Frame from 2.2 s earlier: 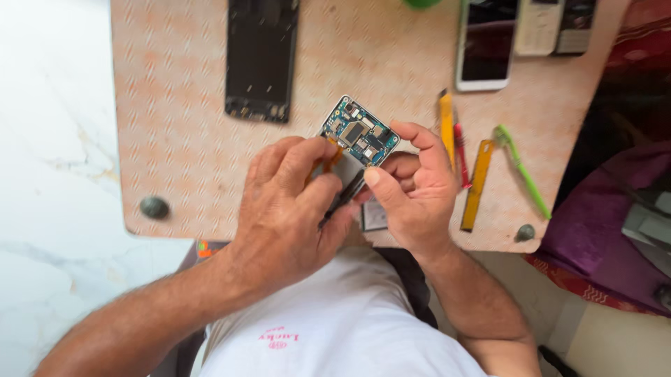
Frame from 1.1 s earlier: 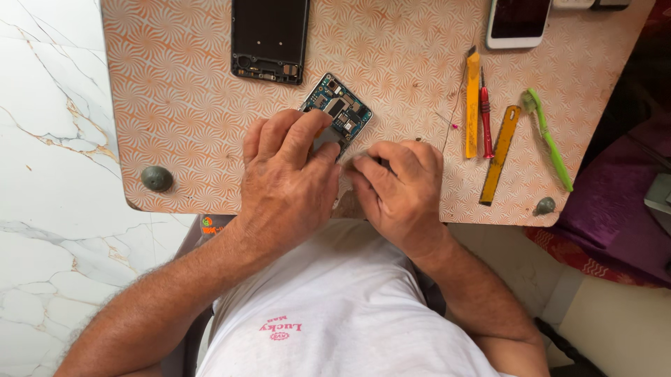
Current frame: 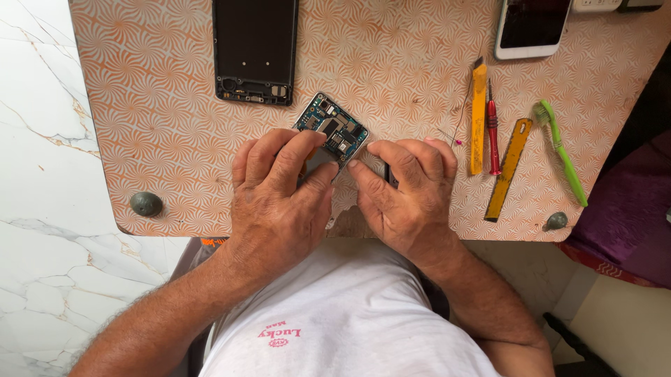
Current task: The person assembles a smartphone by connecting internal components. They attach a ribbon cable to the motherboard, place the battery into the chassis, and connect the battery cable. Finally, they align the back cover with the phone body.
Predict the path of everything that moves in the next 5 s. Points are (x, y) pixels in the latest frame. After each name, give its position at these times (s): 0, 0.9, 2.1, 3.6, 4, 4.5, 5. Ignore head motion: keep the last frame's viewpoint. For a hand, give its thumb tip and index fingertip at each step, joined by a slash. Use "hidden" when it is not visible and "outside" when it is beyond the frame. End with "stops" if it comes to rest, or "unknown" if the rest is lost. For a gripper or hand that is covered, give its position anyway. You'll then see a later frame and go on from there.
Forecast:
opened smartphone chassis with circuit board and orange ribbon cables: (304, 160) (304, 160) (313, 167) (312, 156) (312, 164) (310, 172) (299, 177)
left hand: (326, 192)/(332, 164) (328, 190)/(334, 162) (335, 191)/(340, 171) (335, 188)/(329, 155) (329, 189)/(326, 164) (311, 205)/(308, 183) (298, 196)/(290, 171)
right hand: (360, 181)/(350, 161) (358, 177)/(349, 157) (392, 367)/(377, 364) (356, 182)/(352, 162) (361, 184)/(368, 160) (356, 180)/(358, 154) (347, 197)/(346, 182)

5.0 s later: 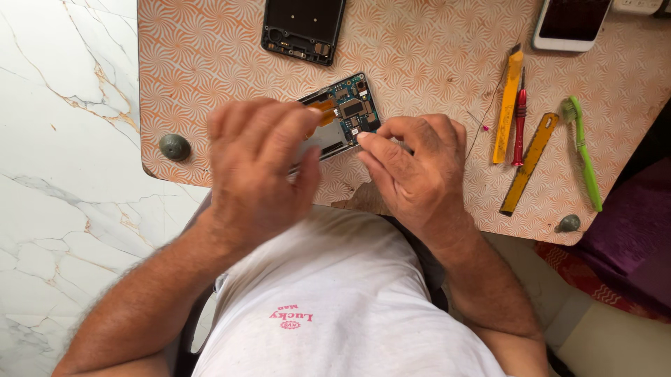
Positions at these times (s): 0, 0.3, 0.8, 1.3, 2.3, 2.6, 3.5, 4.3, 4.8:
opened smartphone chassis with circuit board and orange ribbon cables: (315, 125) (311, 128) (303, 127) (288, 129) (300, 129) (294, 134) (296, 133) (334, 134) (321, 111)
left hand: (312, 144)/(312, 109) (273, 145)/(285, 108) (260, 151)/(266, 106) (256, 140)/(252, 100) (214, 171)/(202, 157) (273, 192)/(252, 169) (285, 192)/(256, 150) (320, 191)/(267, 115) (311, 129)/(324, 99)
right hand: (357, 156)/(361, 136) (352, 152)/(350, 142) (347, 148)/(351, 141) (330, 150)/(323, 139) (325, 147)/(329, 143) (320, 158)/(324, 155) (327, 163)/(310, 150) (354, 157)/(358, 119) (363, 145)/(399, 102)

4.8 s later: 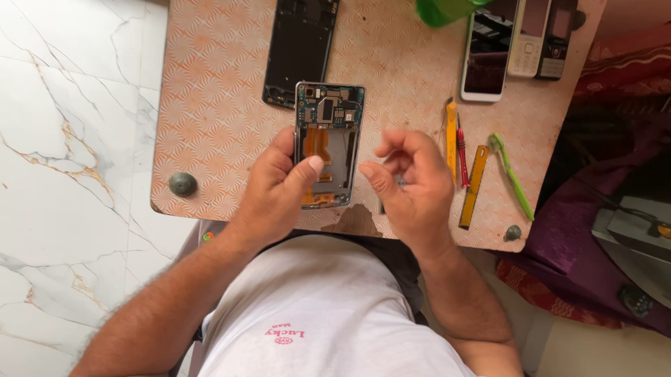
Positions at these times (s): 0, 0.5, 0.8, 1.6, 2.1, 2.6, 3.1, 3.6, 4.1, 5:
opened smartphone chassis with circuit board and orange ribbon cables: (326, 146) (335, 148) (350, 139) (330, 130) (315, 134) (312, 132) (317, 133) (311, 131) (321, 130) (343, 126)
left hand: (319, 159)/(327, 137) (326, 169)/(333, 134) (336, 157)/(335, 133) (322, 153)/(321, 118) (320, 170)/(305, 106) (313, 169)/(269, 71) (325, 183)/(321, 129) (326, 186)/(315, 123) (323, 183)/(314, 122) (320, 166)/(333, 141)
right hand: (363, 167)/(387, 135) (348, 155)/(371, 121) (350, 155)/(362, 123) (363, 136)/(366, 129) (353, 149)/(355, 139) (351, 149)/(354, 140) (359, 158)/(364, 152) (352, 168)/(360, 150) (344, 159)/(367, 135) (356, 165)/(342, 145)

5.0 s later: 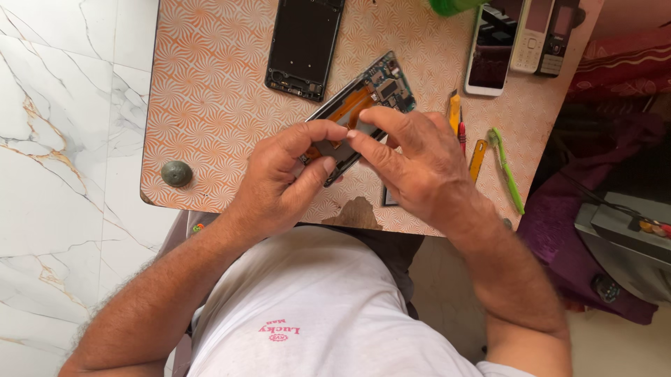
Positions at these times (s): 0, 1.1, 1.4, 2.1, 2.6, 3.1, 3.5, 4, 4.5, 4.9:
opened smartphone chassis with circuit board and orange ribbon cables: (354, 119) (405, 156) (397, 147) (395, 147) (380, 120) (359, 118) (362, 123) (358, 117) (359, 115) (361, 121)
left hand: (329, 161)/(343, 135) (381, 197)/(379, 193) (375, 182)/(386, 174) (368, 183)/(386, 177) (342, 172)/(357, 146) (327, 166)/(341, 146) (323, 168)/(342, 147) stops
right hand: (365, 160)/(354, 139) (383, 184)/(384, 140) (405, 167)/(402, 154) (395, 173)/(394, 156) (373, 176)/(379, 161) (360, 172)/(368, 157) (361, 176)/(370, 163) (366, 177)/(379, 163) (369, 181)/(385, 168) (370, 171)/(386, 158)

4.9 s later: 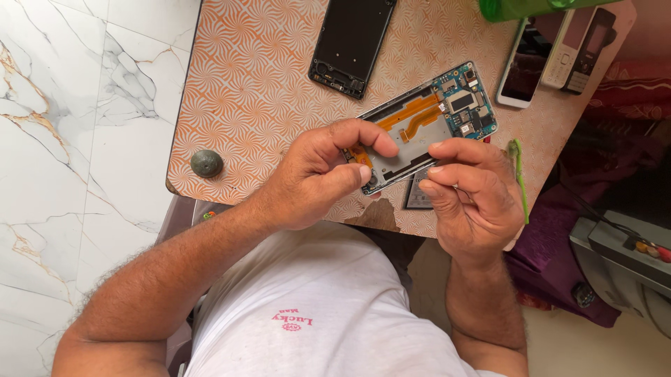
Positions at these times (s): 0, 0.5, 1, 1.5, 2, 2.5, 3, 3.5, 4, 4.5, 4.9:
left hand: (364, 173)/(391, 153) (363, 175)/(389, 155) (364, 181)/(384, 158) (359, 167)/(383, 149) (362, 178)/(382, 151) (366, 187)/(382, 155) (357, 184)/(375, 161) (359, 184)/(376, 160) (362, 186)/(376, 160) (371, 187)/(374, 161) (373, 181)/(368, 164)
right hand: (420, 182)/(439, 170) (423, 188)/(440, 177) (420, 192)/(437, 185) (415, 211)/(429, 202) (416, 211)/(428, 199) (417, 204)/(431, 194) (419, 188)/(436, 181) (418, 178)/(433, 172) (416, 173)/(430, 166) (418, 170)/(432, 165) (417, 167)/(429, 164)

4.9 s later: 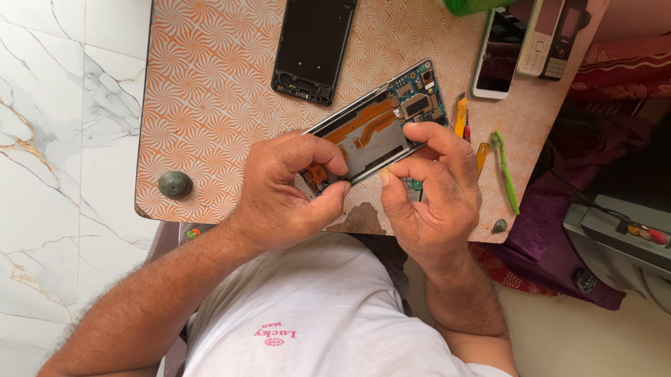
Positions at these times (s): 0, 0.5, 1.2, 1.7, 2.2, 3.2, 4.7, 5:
opened smartphone chassis with circuit board and orange ribbon cables: (370, 129) (371, 127) (368, 127) (368, 125) (367, 125) (370, 132) (348, 169) (348, 166)
left hand: (342, 187)/(335, 171) (341, 187)/(336, 172) (341, 186)/(335, 170) (341, 185)/(336, 170) (340, 186)/(333, 170) (343, 193)/(336, 104) (353, 189)/(344, 95) (358, 191)/(344, 96)
right hand: (385, 169)/(396, 166) (383, 169)/(398, 164) (393, 161)/(405, 157) (396, 156)/(409, 152) (398, 151)/(410, 149) (401, 157)/(413, 151) (379, 185)/(386, 173) (378, 186)/(385, 174)

